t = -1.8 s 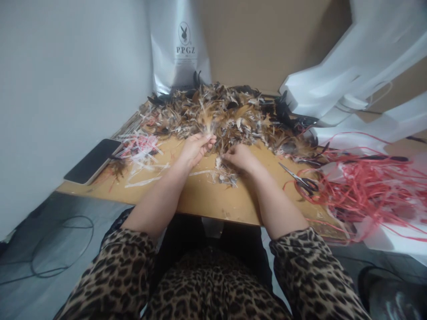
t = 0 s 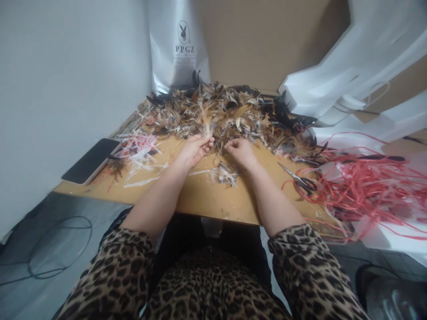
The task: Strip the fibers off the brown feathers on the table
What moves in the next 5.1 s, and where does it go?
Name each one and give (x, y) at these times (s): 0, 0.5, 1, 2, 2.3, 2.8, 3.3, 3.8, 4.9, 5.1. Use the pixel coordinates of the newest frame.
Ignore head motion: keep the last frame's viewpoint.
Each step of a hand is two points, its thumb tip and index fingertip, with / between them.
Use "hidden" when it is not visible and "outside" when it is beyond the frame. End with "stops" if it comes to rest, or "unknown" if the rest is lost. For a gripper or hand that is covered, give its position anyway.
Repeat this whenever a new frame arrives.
bunch of brown feathers: (206, 124) (207, 125) (208, 127) (213, 130) (214, 128) (215, 129) (217, 130) (212, 129) (217, 130) (218, 132)
left hand: (212, 136)/(210, 137) (212, 137)/(211, 138) (212, 140)/(212, 140) (216, 144)/(217, 142) (217, 140)/(217, 141) (217, 140)/(217, 142) (220, 143)/(219, 143) (216, 142)/(216, 142) (220, 145)/(219, 146) (222, 146)/(221, 149)
right hand: (225, 147)/(225, 150) (225, 147)/(224, 150) (223, 145)/(223, 147) (229, 130)/(231, 134) (224, 134)/(225, 142) (223, 135)/(227, 141) (222, 135)/(226, 141) (228, 130)/(232, 140) (218, 139)/(220, 141) (218, 141)/(220, 143)

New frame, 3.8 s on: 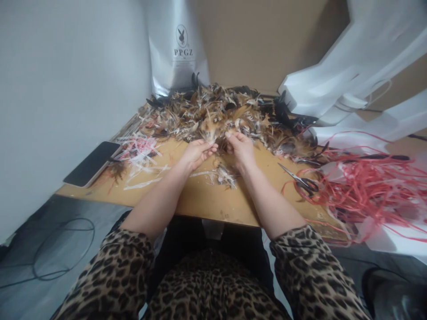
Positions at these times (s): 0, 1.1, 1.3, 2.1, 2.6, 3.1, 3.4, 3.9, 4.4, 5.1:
bunch of brown feathers: (211, 131) (215, 131) (216, 133) (199, 122) (198, 124) (211, 133) (215, 135) stops
left hand: (215, 143)/(214, 144) (218, 146)/(218, 148) (221, 147)/(219, 150) (207, 134)/(207, 135) (206, 135)/(205, 136) (216, 145)/(215, 145) (218, 148)/(218, 148) stops
right hand: (226, 131)/(231, 141) (216, 141)/(219, 143) (216, 142)/(218, 144) (220, 142)/(219, 143) (213, 149)/(210, 150) (227, 135)/(230, 137) (227, 134)/(231, 137) (222, 136)/(225, 141) (219, 141)/(226, 147) (216, 143)/(223, 148)

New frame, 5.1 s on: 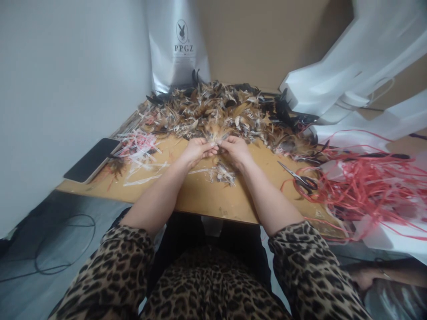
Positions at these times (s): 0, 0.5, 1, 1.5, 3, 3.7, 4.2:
bunch of brown feathers: (216, 132) (215, 132) (215, 132) (215, 132) (220, 134) (220, 132) (194, 117)
left hand: (217, 145)/(215, 147) (215, 144)/(215, 145) (218, 145)/(217, 147) (218, 144)/(216, 147) (221, 150)/(218, 153) (217, 148)/(218, 152) (201, 127)/(202, 130)

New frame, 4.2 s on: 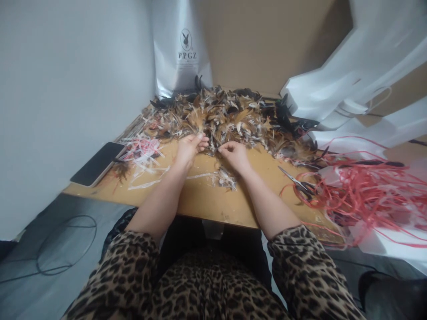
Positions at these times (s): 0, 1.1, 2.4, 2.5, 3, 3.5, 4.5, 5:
bunch of brown feathers: (197, 124) (201, 126) (212, 130) (210, 130) (214, 131) (206, 126) stops
left hand: (204, 134)/(205, 136) (206, 138)/(208, 139) (214, 143)/(214, 145) (213, 142)/(214, 145) (216, 145)/(215, 149) (209, 138)/(207, 143) (206, 137)/(204, 141) (208, 139)/(209, 140)
right hand: (220, 149)/(220, 151) (223, 140)/(220, 141) (219, 138)/(219, 141) (220, 137)/(221, 141) (216, 141)/(216, 143) (217, 142)/(215, 142) (221, 144)/(222, 145) (222, 144)/(223, 146)

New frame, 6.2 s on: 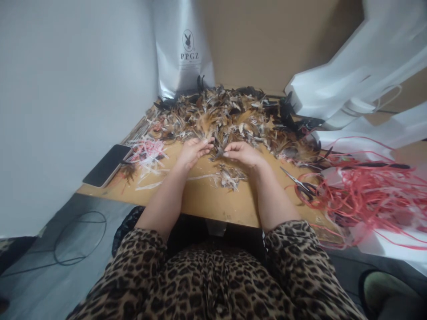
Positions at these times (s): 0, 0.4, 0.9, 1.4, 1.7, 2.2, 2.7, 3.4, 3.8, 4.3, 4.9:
bunch of brown feathers: (206, 129) (214, 138) (215, 138) (215, 138) (216, 139) (211, 132) (216, 137) (203, 131) (205, 132) (213, 138) (215, 136)
left hand: (210, 141)/(207, 144) (217, 150)/(216, 152) (217, 151)/(216, 151) (215, 149)/(216, 150) (216, 151)/(216, 152) (214, 144)/(213, 148) (219, 148)/(217, 152) (210, 141)/(210, 145) (211, 143)/(211, 145) (214, 149)/(215, 148) (217, 149)/(218, 150)
right hand: (223, 154)/(226, 154) (223, 155)/(226, 156) (224, 158)/(227, 158) (219, 151)/(221, 151) (220, 149)/(222, 151) (221, 144)/(223, 145) (217, 145)/(222, 147) (223, 154)/(219, 153) (224, 149)/(222, 149) (223, 145)/(221, 145) (217, 144)/(220, 149)

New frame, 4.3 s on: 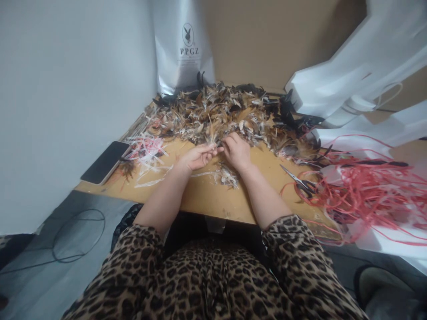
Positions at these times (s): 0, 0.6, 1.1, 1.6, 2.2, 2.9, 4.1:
bunch of brown feathers: (213, 135) (215, 133) (214, 132) (215, 134) (203, 123) (206, 130) (209, 129)
left hand: (214, 146)/(216, 145) (218, 146)/(219, 147) (215, 144)/(217, 145) (218, 146)/(217, 150) (208, 135)/(208, 138) (211, 141)/(210, 144) (213, 139)/(215, 141)
right hand: (223, 142)/(221, 142) (218, 141)/(220, 146) (218, 140)/(221, 143) (217, 142)/(219, 144) (222, 152)/(220, 153) (224, 148)/(221, 150) (221, 136)/(224, 142)

